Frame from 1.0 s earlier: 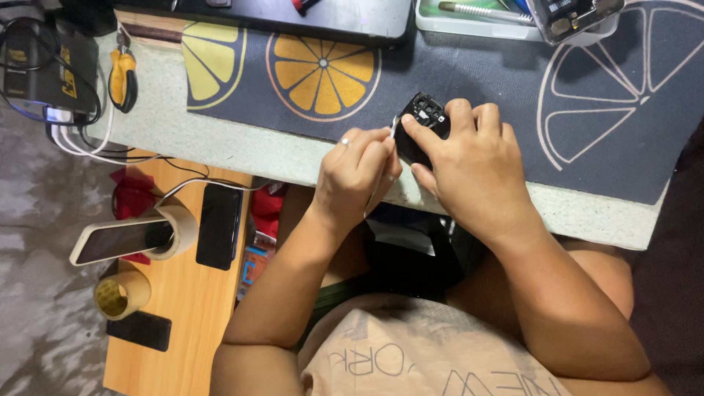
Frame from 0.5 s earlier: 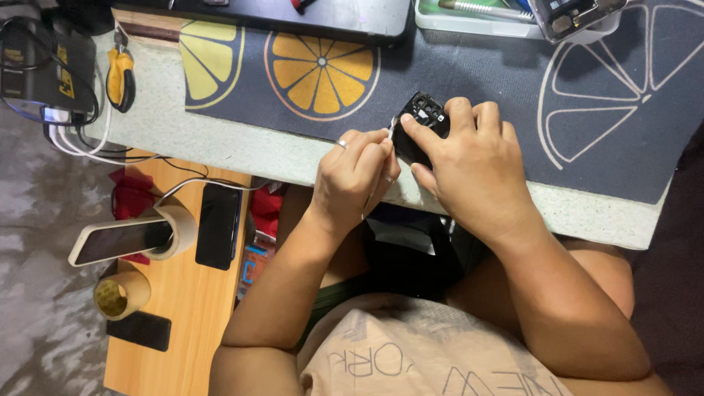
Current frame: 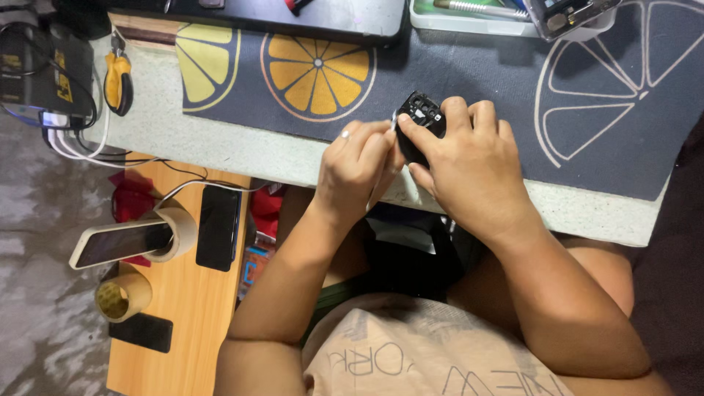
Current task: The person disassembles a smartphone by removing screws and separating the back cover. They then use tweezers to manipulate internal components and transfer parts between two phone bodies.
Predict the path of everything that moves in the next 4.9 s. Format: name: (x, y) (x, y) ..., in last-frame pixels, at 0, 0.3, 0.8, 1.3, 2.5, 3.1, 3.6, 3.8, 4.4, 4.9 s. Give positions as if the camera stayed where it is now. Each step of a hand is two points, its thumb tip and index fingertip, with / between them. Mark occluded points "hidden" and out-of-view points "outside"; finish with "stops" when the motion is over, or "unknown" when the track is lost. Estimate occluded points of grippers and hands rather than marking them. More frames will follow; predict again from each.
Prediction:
thin metal pry tool: (382, 161) (379, 163) (379, 164) (385, 152) (390, 151) (392, 146) (389, 149) (393, 144) (396, 147) (396, 149)
left hand: (397, 145)/(390, 138) (395, 146)/(389, 142) (394, 145)/(386, 141) (396, 142)/(391, 133) (402, 134)/(397, 127) (404, 131)/(400, 124) (403, 131)/(397, 125) (403, 135)/(398, 127) (408, 136)/(402, 130) (408, 138)/(402, 132)
right hand: (412, 163)/(403, 120) (412, 162)/(403, 121) (413, 163)/(402, 121) (413, 166)/(403, 122) (416, 166)/(407, 123) (415, 169)/(406, 127) (417, 169)/(406, 125) (416, 170)/(407, 128) (420, 173)/(410, 125) (422, 173)/(411, 132)

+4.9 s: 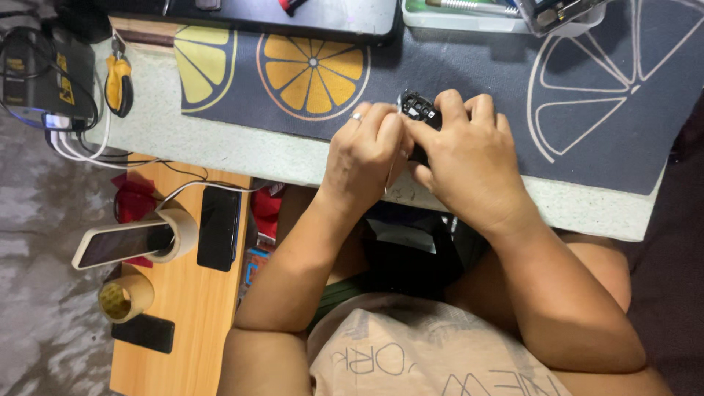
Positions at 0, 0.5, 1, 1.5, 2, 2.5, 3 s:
opened black smartphone: (420, 129) (418, 126) (421, 127) (414, 136) (421, 145) (425, 150) (426, 147)
thin metal pry tool: (393, 146) (392, 148) (393, 142) (346, 115) (353, 113) (368, 122) (372, 121)
left hand: (404, 135)/(398, 129) (403, 139)/(398, 136) (401, 132)/(395, 127) (370, 105)/(368, 90) (388, 115)/(373, 106) (381, 123)/(381, 116) (386, 129)/(385, 116)
right hand: (419, 170)/(408, 129) (420, 169)/(402, 124) (417, 169)/(405, 128) (407, 169)/(401, 115) (405, 176)/(407, 119) (406, 179)/(410, 123) (409, 176)/(414, 120)

